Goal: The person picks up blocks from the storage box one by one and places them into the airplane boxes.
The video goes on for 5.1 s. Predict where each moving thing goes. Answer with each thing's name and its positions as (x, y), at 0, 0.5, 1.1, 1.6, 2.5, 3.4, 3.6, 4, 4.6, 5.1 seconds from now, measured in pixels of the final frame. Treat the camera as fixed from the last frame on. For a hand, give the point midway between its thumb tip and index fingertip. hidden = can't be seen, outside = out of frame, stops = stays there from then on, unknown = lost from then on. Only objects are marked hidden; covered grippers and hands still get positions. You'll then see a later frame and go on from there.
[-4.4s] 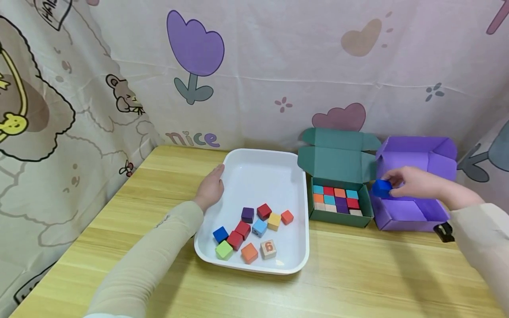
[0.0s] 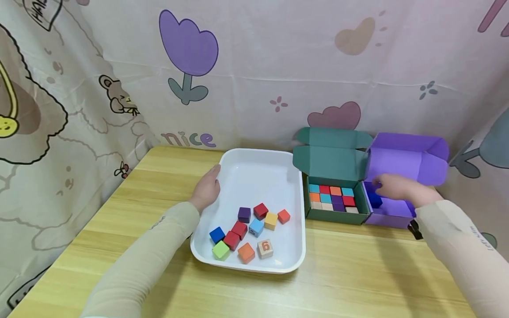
purple block: (244, 215) (244, 215) (244, 215) (244, 215) (243, 214) (246, 203) (248, 201) (259, 196) (279, 189) (307, 183)
right hand: (374, 189) (332, 189) (267, 190) (239, 196) (239, 219) (240, 207) (242, 203) (254, 199) (276, 191) (304, 184)

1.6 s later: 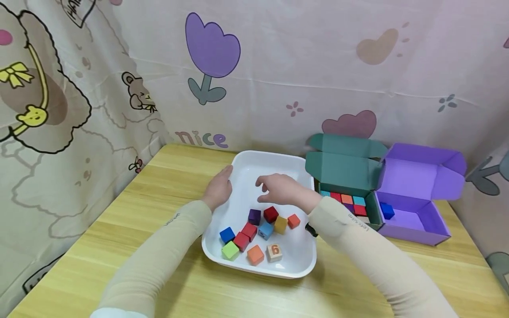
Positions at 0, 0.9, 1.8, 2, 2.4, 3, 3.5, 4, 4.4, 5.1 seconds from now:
purple block: (254, 216) (253, 215) (258, 205) (260, 202) (272, 198) (293, 192) (321, 188) (355, 190) (378, 194) (405, 203)
right hand: (252, 197) (251, 221) (252, 208) (255, 204) (267, 201) (290, 194) (319, 189) (353, 191) (376, 196) (404, 205)

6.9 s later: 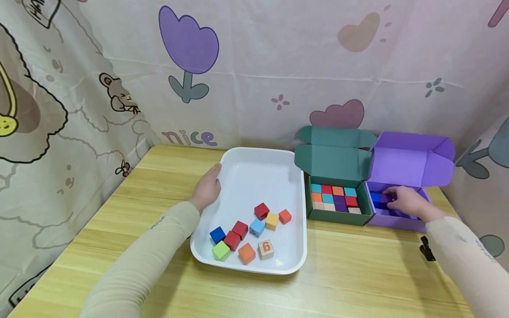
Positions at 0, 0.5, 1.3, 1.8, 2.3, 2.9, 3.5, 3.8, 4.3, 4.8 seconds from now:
red block: (262, 211) (262, 211) (262, 211) (262, 211) (262, 211) (262, 211) (262, 211) (262, 211) (262, 214) (258, 196)
right hand: (385, 202) (386, 201) (390, 196) (379, 180) (337, 170) (264, 176) (256, 199) (254, 210) (254, 215) (250, 202)

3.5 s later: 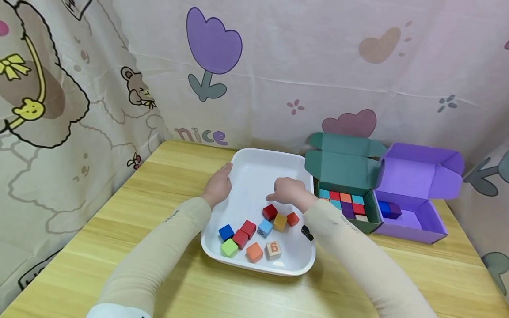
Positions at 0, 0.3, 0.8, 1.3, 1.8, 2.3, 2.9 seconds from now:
red block: (270, 213) (270, 213) (270, 215) (267, 197) (278, 185) (306, 180) (358, 182)
right hand: (267, 199) (264, 210) (264, 215) (261, 202) (273, 191) (302, 183) (356, 184)

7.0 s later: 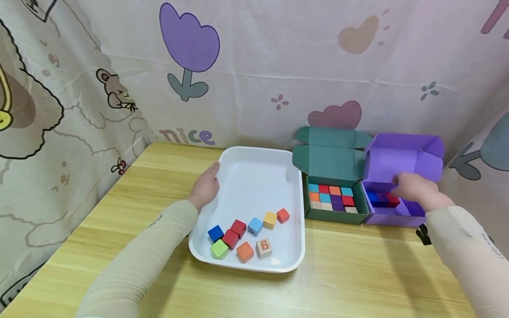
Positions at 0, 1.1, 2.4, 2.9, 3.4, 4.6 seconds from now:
yellow block: (270, 220) (270, 220) (268, 223) (266, 210) (263, 197) (291, 188)
right hand: (393, 193) (282, 183) (262, 222) (257, 213) (256, 202) (287, 191)

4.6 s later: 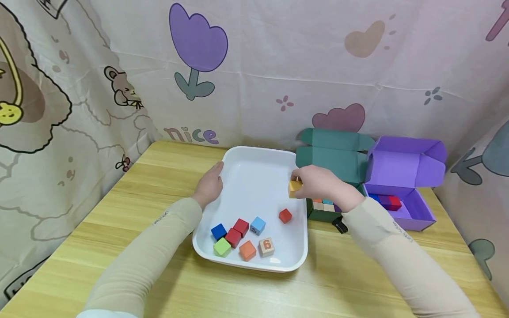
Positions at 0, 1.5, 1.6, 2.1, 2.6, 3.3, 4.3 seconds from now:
yellow block: (295, 188) (370, 189) (379, 190) (402, 195) (411, 196) stops
right hand: (291, 191) (367, 191) (376, 191) (400, 197) (410, 198) (407, 201) (406, 201)

